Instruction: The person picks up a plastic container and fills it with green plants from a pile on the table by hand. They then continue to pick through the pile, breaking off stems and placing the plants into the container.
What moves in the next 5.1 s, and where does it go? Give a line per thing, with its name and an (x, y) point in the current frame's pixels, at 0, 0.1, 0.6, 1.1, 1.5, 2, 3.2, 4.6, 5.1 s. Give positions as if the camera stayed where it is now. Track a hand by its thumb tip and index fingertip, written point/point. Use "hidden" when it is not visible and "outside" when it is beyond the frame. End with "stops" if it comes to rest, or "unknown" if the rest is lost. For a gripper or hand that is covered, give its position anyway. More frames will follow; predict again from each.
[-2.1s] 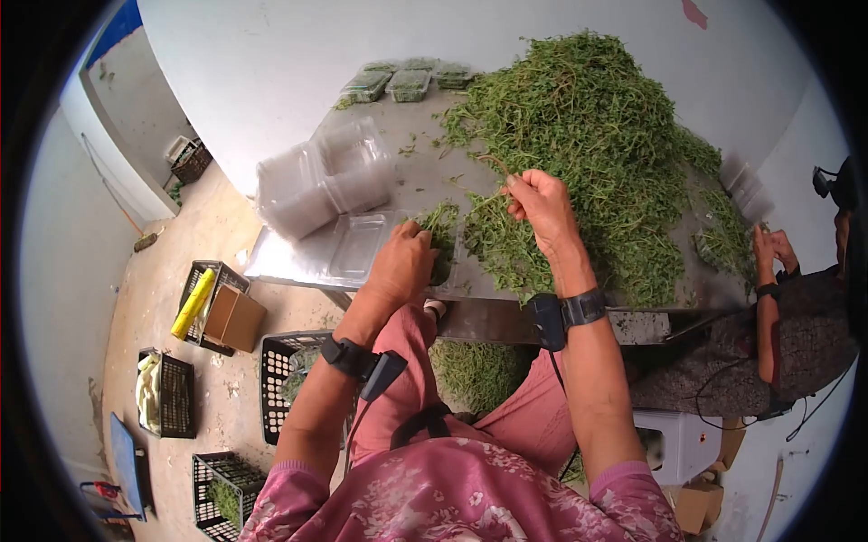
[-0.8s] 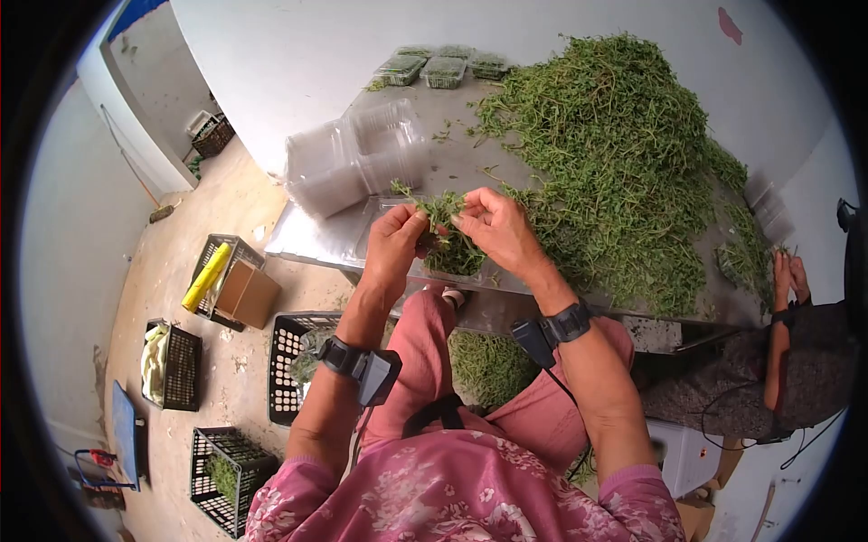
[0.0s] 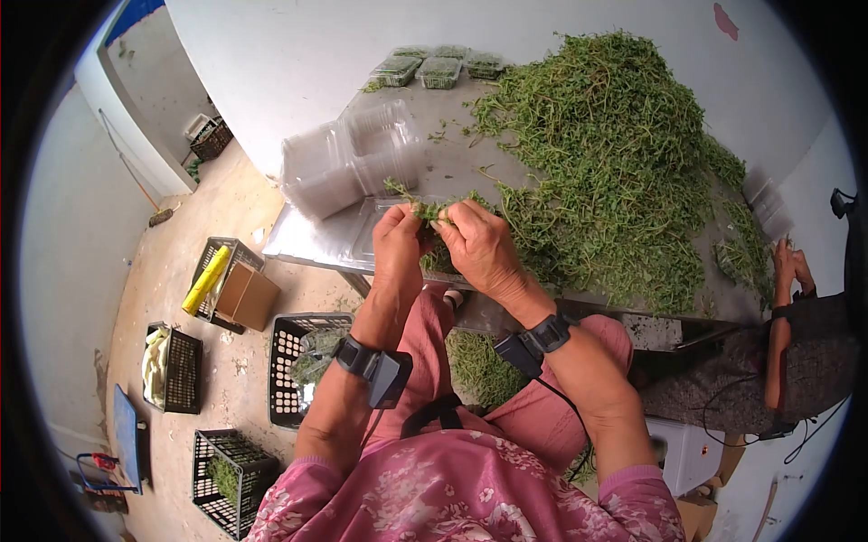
small bunch of green sprigs: (426, 210) (426, 211) (412, 212) (431, 220) (439, 221) (446, 218) (438, 218) (453, 223) (448, 223)
left hand: (416, 205)/(423, 208) (413, 206)/(421, 207) (394, 190)/(401, 194) (422, 202)/(426, 211) (435, 209)/(438, 219) (442, 214)/(447, 225) (425, 202)/(431, 207) (450, 235)/(445, 222) (434, 220)/(429, 214)
right hand: (439, 225)/(453, 220) (436, 227)/(450, 222) (434, 236)/(444, 231) (451, 215)/(461, 216) (453, 212)/(461, 213) (456, 208)/(464, 209) (464, 201)/(475, 205) (483, 201)/(485, 197) (491, 198)/(490, 198)

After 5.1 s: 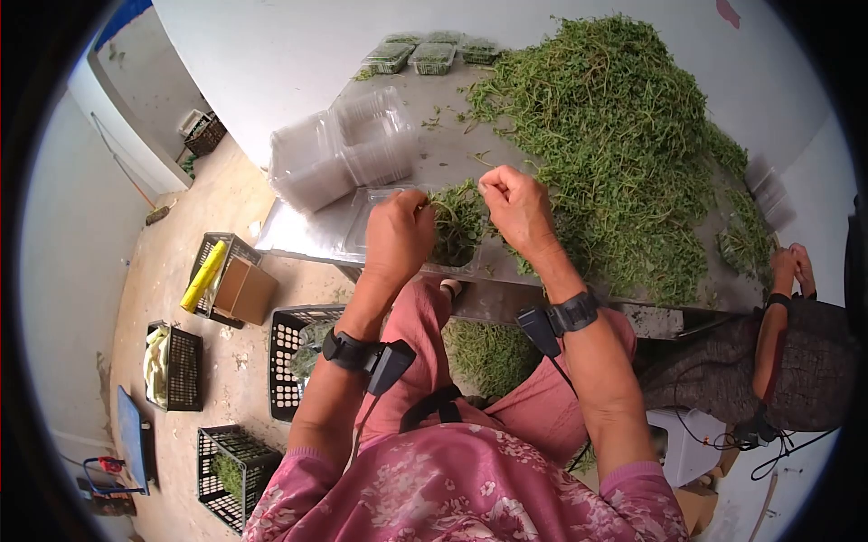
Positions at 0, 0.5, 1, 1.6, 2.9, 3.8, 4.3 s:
leafy green sprigs: hidden hidden hidden hidden (507, 181) (504, 169) (459, 196)
left hand: (428, 210)/(422, 204) (428, 213)/(423, 199) (456, 237)/(456, 218) (445, 239)/(455, 219) (447, 241)/(454, 220) (449, 238)/(455, 218) (436, 220)/(433, 211)
right hand: (487, 186)/(486, 186) (486, 188)/(487, 187) (520, 169)/(522, 170) (519, 183)/(525, 186) (512, 186)/(519, 181) (509, 163)/(513, 164) (470, 183)/(474, 182)

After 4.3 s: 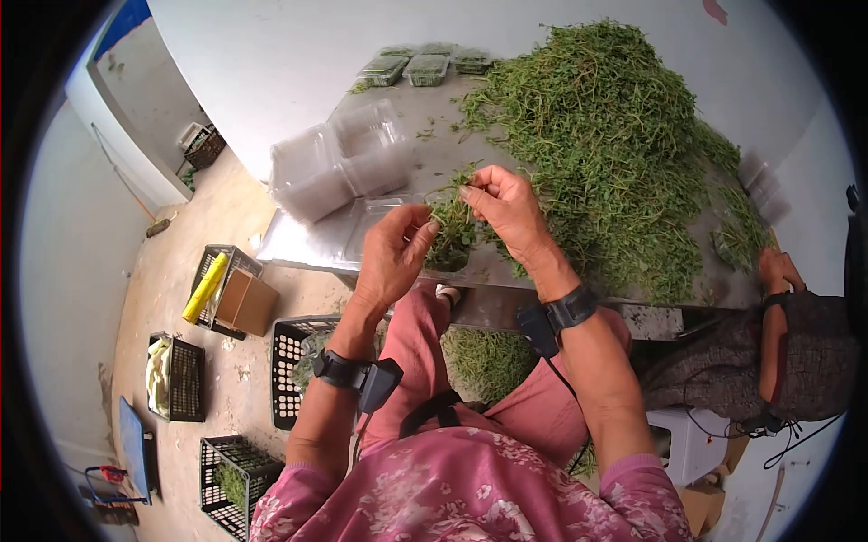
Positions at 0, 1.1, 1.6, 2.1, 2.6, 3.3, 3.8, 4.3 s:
leafy green sprigs: (452, 203) (439, 209) stops
left hand: (430, 227)/(428, 218) (434, 210)/(440, 217) (428, 200)/(439, 221) (423, 201)/(436, 223) (423, 205)/(435, 225) (427, 211)/(437, 226) (424, 213)/(434, 226) (439, 225)/(445, 236)
right hand: (462, 190)/(467, 189) (446, 215)/(450, 210) (446, 216)/(451, 209) (443, 218)/(450, 210) (442, 218)/(450, 210) (447, 216)/(453, 207) stops

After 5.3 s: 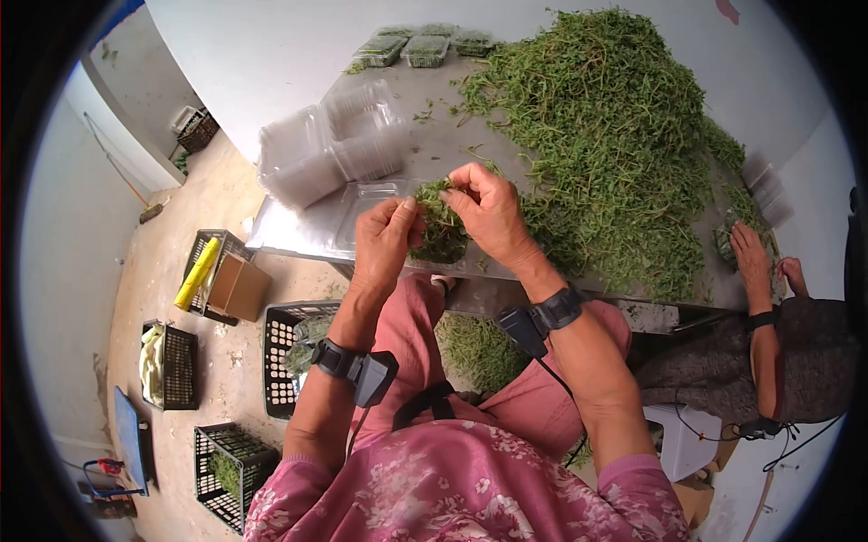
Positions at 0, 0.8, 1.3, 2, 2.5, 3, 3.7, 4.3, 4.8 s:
thin green stems with leaves: hidden hidden hidden hidden hidden (491, 213) (481, 201) (503, 190) (487, 188)
left hand: (409, 198)/(421, 211) (358, 199)/(371, 214) (421, 213)/(409, 223) (422, 222)/(425, 217) (430, 228)/(435, 218) (431, 227)/(434, 219) stops
right hand: (445, 193)/(452, 184) (432, 206)/(440, 200) (469, 174)/(470, 175) (543, 157)/(542, 158) (514, 220)/(521, 212) (501, 230)/(507, 220) (491, 221)/(497, 214) (507, 197)/(512, 194) (487, 193)/(495, 188)

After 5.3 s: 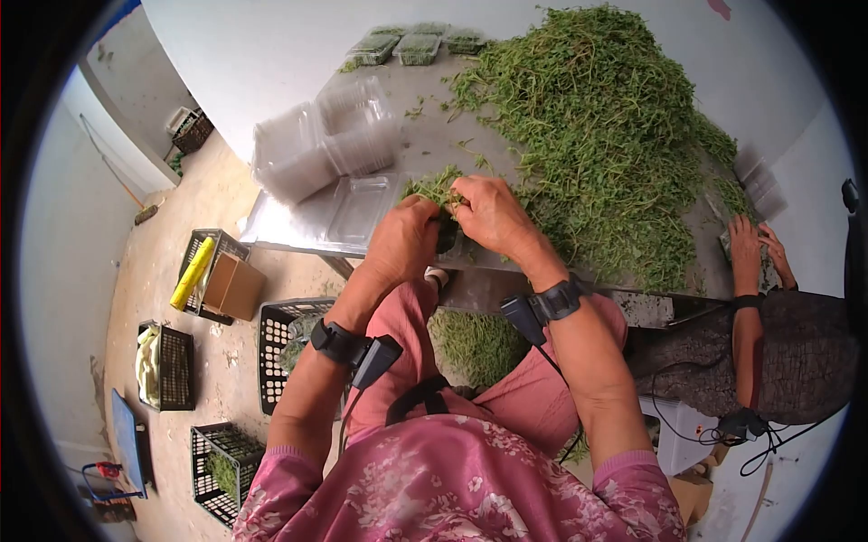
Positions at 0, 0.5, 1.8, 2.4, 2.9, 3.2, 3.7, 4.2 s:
thin green stems with leaves: (452, 199) (447, 200) (445, 202) (449, 198) (517, 157) (564, 157) (518, 175) (527, 165)
right hand: (456, 204)/(458, 196) (456, 203)/(455, 196) (454, 204)/(455, 198) (455, 202)/(457, 194) (513, 163)/(520, 161) (554, 158)/(558, 157) (525, 189)/(523, 181) (526, 175)/(530, 173)

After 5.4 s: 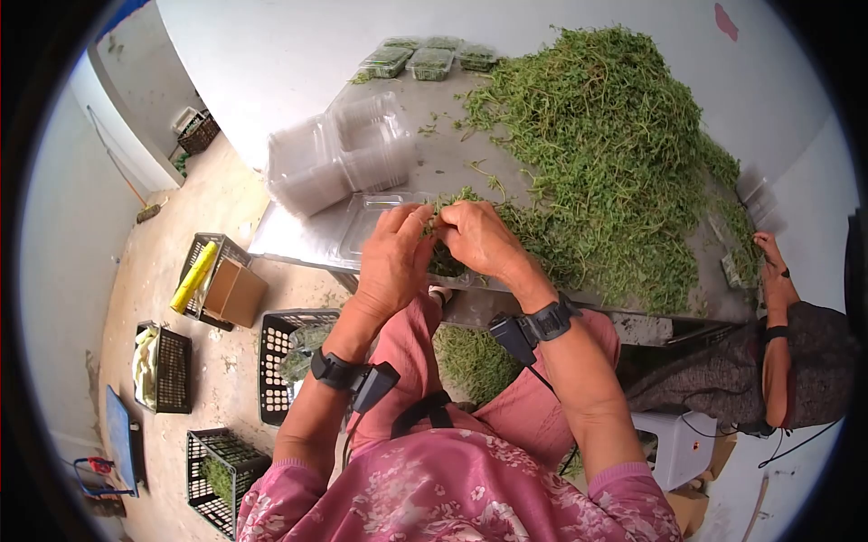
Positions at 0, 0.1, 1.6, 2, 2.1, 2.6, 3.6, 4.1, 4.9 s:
thin green stems with leaves: (434, 220) (437, 222) (446, 211) (486, 197) (490, 183) (436, 221) (423, 243) stops
left hand: (424, 236)/(428, 213) (426, 244)/(435, 222) (395, 212)/(396, 202) (405, 226)/(408, 213) (416, 245)/(422, 231) (420, 268)/(424, 237) (421, 270)/(422, 256) (416, 264)/(419, 255) (414, 257)/(412, 252)
right hand: (445, 224)/(443, 225) (449, 220)/(447, 218) (491, 219)/(494, 224) (500, 203)/(501, 209) (500, 196)/(501, 200) (450, 230)/(459, 227) (440, 242)/(437, 242) (433, 250)/(430, 251) (430, 246)/(435, 244)

